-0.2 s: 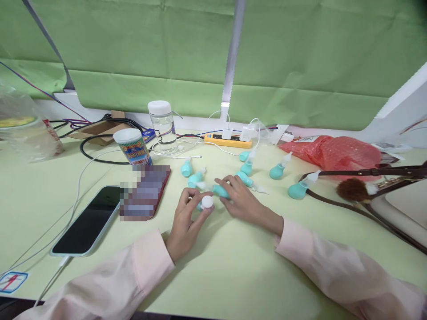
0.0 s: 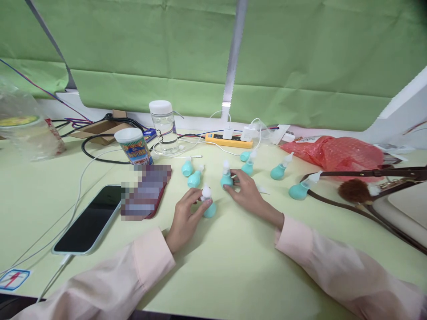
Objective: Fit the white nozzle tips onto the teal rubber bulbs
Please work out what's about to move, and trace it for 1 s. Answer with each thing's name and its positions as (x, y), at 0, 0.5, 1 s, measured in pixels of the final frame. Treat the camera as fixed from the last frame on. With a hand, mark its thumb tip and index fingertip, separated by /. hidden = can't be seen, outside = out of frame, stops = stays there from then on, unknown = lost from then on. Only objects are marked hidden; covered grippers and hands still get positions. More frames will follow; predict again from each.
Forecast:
teal rubber bulb with white nozzle: (209, 205) (212, 213) (233, 223)
left hand: (210, 202)/(212, 195) (216, 211)/(209, 209) (218, 209)/(213, 223)
right hand: (227, 186)/(226, 174) (231, 189)/(233, 174) (227, 229)/(222, 223)

